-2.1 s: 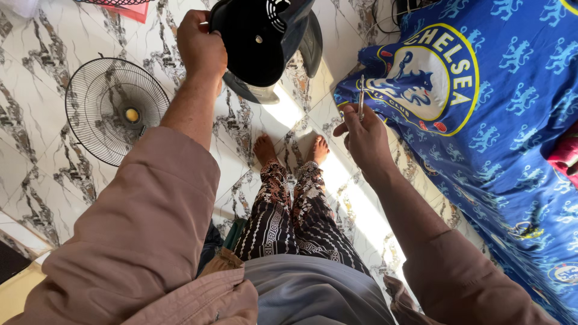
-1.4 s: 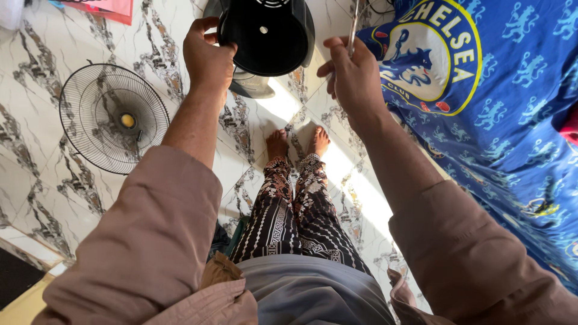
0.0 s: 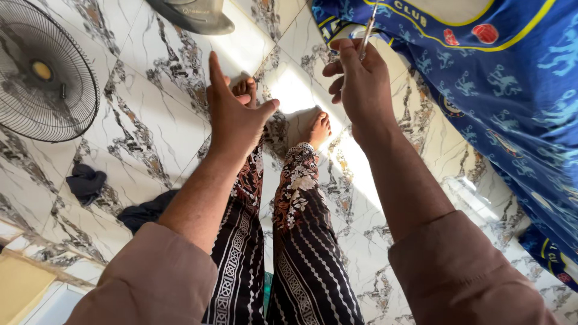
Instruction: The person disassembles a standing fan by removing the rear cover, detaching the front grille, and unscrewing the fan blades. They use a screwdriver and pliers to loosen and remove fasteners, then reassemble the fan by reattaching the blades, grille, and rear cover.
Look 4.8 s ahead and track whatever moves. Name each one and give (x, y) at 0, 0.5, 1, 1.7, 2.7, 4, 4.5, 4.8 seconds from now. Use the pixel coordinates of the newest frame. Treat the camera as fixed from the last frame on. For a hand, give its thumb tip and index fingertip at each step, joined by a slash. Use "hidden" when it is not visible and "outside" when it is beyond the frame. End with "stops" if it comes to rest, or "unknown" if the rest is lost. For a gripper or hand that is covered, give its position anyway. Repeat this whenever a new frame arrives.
clear-handled screwdriver: (368, 32) (318, 61) (312, 93) (269, 116) hidden hidden hidden hidden
left hand: (276, 104)/(211, 53) (284, 114)/(226, 64) (284, 118)/(231, 71) (35, 96)/outside unknown
right hand: (347, 44)/(332, 51) (300, 78)/(291, 81) (295, 98)/(286, 102) (224, 144)/(217, 134) unknown

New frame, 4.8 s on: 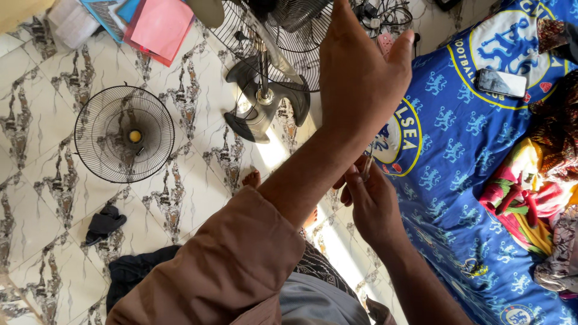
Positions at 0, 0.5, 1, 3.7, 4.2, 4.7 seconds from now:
clear-handled screwdriver: (368, 164) (379, 178) (374, 180) hidden (324, 48) (313, 72)
standing fan with grey blades: (269, 32) (272, 26) hidden (285, 46) (311, 29) (295, 41)
left hand: (408, 30)/outside (480, 4)/(440, 7) unknown
right hand: (352, 166)/(339, 166) (362, 182)/(348, 178) (355, 186)/(340, 183) unknown

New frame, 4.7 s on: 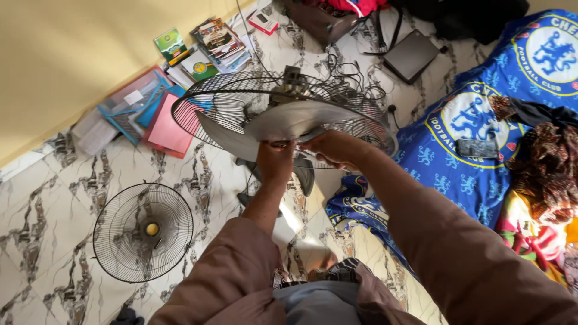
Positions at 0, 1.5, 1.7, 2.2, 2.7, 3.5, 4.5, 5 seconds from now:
clear-handled screwdriver: (305, 150) (313, 152) (319, 157) (325, 158) (339, 167) (360, 151) (350, 144) (346, 146)
standing fan with grey blades: (287, 122) (287, 134) (286, 132) (286, 133) (296, 127) (319, 122) (330, 127) (320, 129)
left hand: (296, 138)/(280, 134) (294, 145)/(285, 152) (295, 144)/(287, 151) (293, 143)/(285, 151) (305, 139)/(297, 146) (328, 140)/(317, 141) (325, 157)/(313, 141) (325, 151)/(308, 140)
right hand: (309, 146)/(301, 150) (324, 160)/(318, 153) (324, 165)/(324, 146) (331, 167)/(328, 150) (338, 179)/(339, 159) (363, 163)/(358, 144) (368, 146)/(358, 141) (361, 151)/(350, 142)

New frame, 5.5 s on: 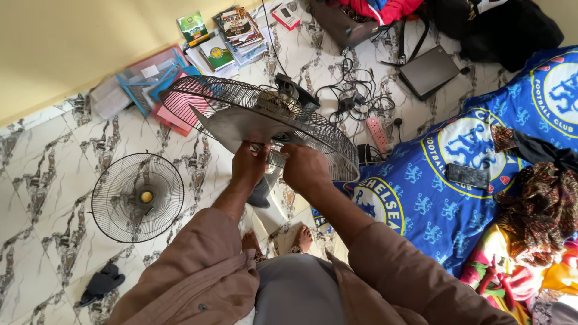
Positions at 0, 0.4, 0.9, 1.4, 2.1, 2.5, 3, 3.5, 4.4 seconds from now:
left hand: (269, 145)/(260, 143) (265, 147)/(256, 146) (260, 150)/(253, 154) (263, 151)/(255, 154) (263, 151)/(255, 152) (263, 150)/(254, 149) (266, 153)/(257, 154) (265, 150)/(257, 147) (267, 150)/(259, 149)
right hand: (292, 162)/(283, 150) (288, 162)/(283, 155) (285, 161)/(280, 157) (285, 162)/(279, 154) (287, 158)/(276, 164) (279, 156)/(278, 159) (277, 162)/(269, 160) (280, 160)/(269, 153) (280, 156)/(271, 152)

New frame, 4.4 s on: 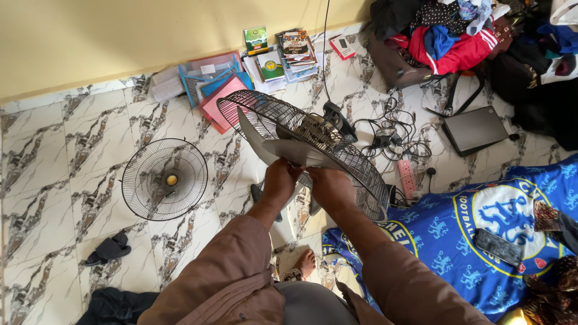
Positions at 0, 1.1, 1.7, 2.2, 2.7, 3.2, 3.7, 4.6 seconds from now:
clear-handled screwdriver: hidden hidden (311, 173) (310, 172) (312, 174) (315, 179) (333, 187) (359, 243)
standing fan with grey blades: (303, 152) (303, 151) (305, 151) (302, 150) (303, 151) (302, 148) (306, 139) (304, 115)
left hand: (303, 168)/(295, 165) (303, 168)/(297, 165) (304, 169)/(294, 166) (305, 168)/(295, 166) (306, 168)/(296, 165) (306, 165)/(296, 159) (313, 161)/(303, 144) (364, 227)/(358, 239)
right hand: (315, 177)/(307, 171) (314, 176)/(309, 176) (315, 179)/(309, 169) (315, 174)/(316, 176) (317, 177)/(314, 177) (321, 184)/(318, 173) (337, 199)/(337, 186) (363, 255)/(376, 238)

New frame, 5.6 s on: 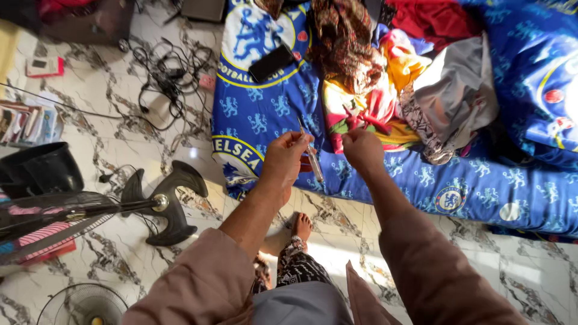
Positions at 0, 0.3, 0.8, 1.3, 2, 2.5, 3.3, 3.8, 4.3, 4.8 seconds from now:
clear-handled screwdriver: (311, 153) (334, 124) (329, 120) (279, 134) (139, 303) outside hidden hidden outside hidden
red-handled pliers: (353, 119) (353, 119) (372, 121) (377, 107) (144, 317) (26, 320) outside outside outside outside
standing fan with grey blades: (59, 219) (59, 219) (59, 219) (59, 219) (59, 219) (59, 219) (74, 269) (72, 252) (74, 234) (81, 225)
left hand: (307, 137)/(313, 141) (331, 111)/(336, 116) (325, 105)/(333, 110) (289, 126)/(290, 141) (119, 283)/(144, 284) outside/(32, 321) outside outside outside outside
right hand: (344, 137)/(346, 138) (354, 128)/(352, 124) (366, 134)/(381, 125) (372, 121)/(383, 125) outside/(139, 309) outside/(10, 308) outside outside outside outside

